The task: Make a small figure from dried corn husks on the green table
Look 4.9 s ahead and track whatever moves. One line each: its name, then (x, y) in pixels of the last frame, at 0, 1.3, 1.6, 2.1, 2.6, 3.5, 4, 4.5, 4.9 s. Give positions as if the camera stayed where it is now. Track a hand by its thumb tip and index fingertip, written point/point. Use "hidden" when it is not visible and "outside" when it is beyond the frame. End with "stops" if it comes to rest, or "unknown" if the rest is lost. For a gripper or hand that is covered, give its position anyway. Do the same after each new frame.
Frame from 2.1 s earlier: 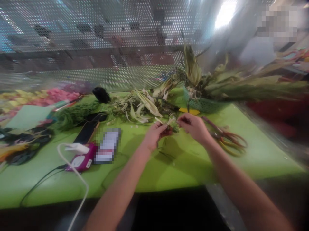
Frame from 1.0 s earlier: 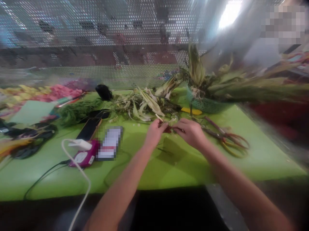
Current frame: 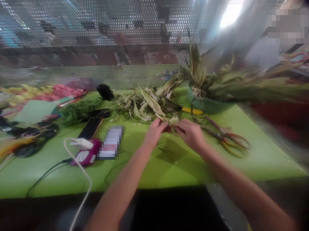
small corn husk figure: (170, 124) (171, 129) (171, 125) (170, 129) (170, 125) (164, 124) (165, 122) (163, 127) (164, 124)
large scissors with red and yellow handles: (226, 139) (226, 139) (226, 139) (226, 139) (226, 139) (223, 135) (208, 135) (202, 133) (198, 133)
left hand: (170, 123)/(168, 122) (174, 133)/(173, 132) (171, 124)/(169, 124) (174, 131)/(172, 131) (169, 124)/(169, 123) (167, 122)/(165, 122) stops
right hand: (176, 128)/(172, 128) (176, 126)/(174, 127) (174, 126)/(173, 127) (177, 124)/(176, 125) (175, 127)/(174, 127) (232, 144)/(227, 131) (209, 143)/(206, 132) unknown

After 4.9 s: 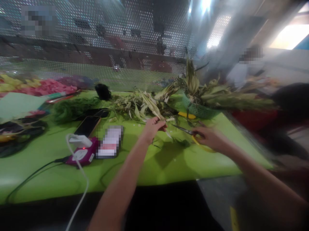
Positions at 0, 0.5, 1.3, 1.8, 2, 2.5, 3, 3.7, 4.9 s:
small corn husk figure: (165, 125) (168, 124) (167, 124) (171, 127) (172, 131) (174, 127) (170, 129) (167, 135) (166, 138)
large scissors with red and yellow handles: (193, 134) (200, 136) (213, 138) stops
left hand: (167, 122)/(166, 123) (168, 123)/(167, 123) (168, 127)/(168, 128) (172, 127)/(171, 126) (174, 130)/(172, 129) (171, 131)/(173, 129) (166, 131)/(169, 128) (164, 134)/(164, 137) (167, 136)/(165, 136)

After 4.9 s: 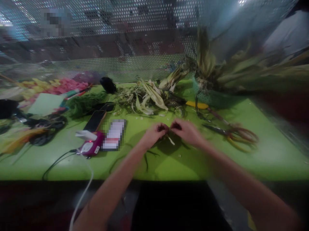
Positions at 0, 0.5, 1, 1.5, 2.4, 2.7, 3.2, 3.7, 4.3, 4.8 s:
left hand: (169, 131)/(168, 130) (168, 134)/(169, 132) (169, 129)/(167, 129) (167, 130)/(165, 128) (165, 130)/(168, 126) (165, 129)/(169, 128) stops

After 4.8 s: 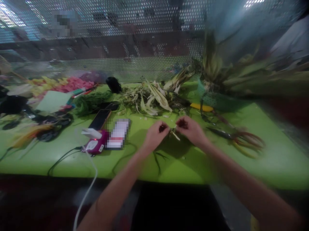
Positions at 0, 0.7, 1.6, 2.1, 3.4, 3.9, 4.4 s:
left hand: (169, 129)/(167, 130) (171, 127)/(169, 128) (171, 131)/(169, 129) (172, 134)/(174, 132) (171, 130)/(168, 129) (170, 131)/(168, 129) (168, 131)/(170, 129)

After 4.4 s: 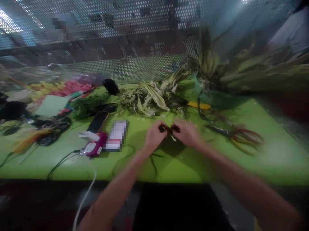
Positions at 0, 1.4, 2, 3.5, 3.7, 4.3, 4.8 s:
small corn husk figure: (170, 132) (168, 129) (165, 128) (169, 124) (169, 124) (172, 124) (173, 126)
left hand: (166, 131)/(167, 129) (165, 127)/(165, 127) (163, 126)/(163, 127) (166, 124)/(165, 124) (166, 124)/(164, 125) (170, 127)/(168, 126) (172, 132)/(171, 130)
right hand: (174, 130)/(173, 131) (177, 127)/(176, 129) (174, 129)/(173, 131) (171, 128)/(171, 126) (171, 128)/(171, 128) (171, 126)/(172, 125) (173, 124)/(177, 129)

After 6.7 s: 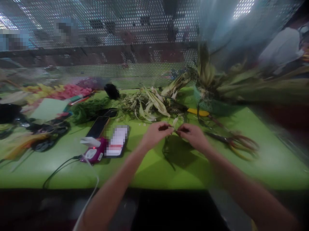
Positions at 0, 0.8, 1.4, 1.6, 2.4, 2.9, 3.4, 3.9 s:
small corn husk figure: (173, 128) (168, 123) (172, 126) (170, 124) (166, 121) (166, 122) (169, 124) (158, 118)
left hand: (173, 129)/(172, 129) (166, 121)/(164, 122) (171, 125)/(169, 126) (173, 127)/(170, 124) (170, 126)/(166, 122) (171, 127)/(166, 122) (172, 130)/(169, 123) (165, 122)/(160, 118)
right hand: (177, 132)/(178, 133) (172, 135)/(173, 134) (177, 131)/(177, 133) (177, 131)/(177, 132) (179, 130)/(181, 128) (177, 133)/(179, 136) (179, 130)/(182, 134) (175, 136)/(176, 141)

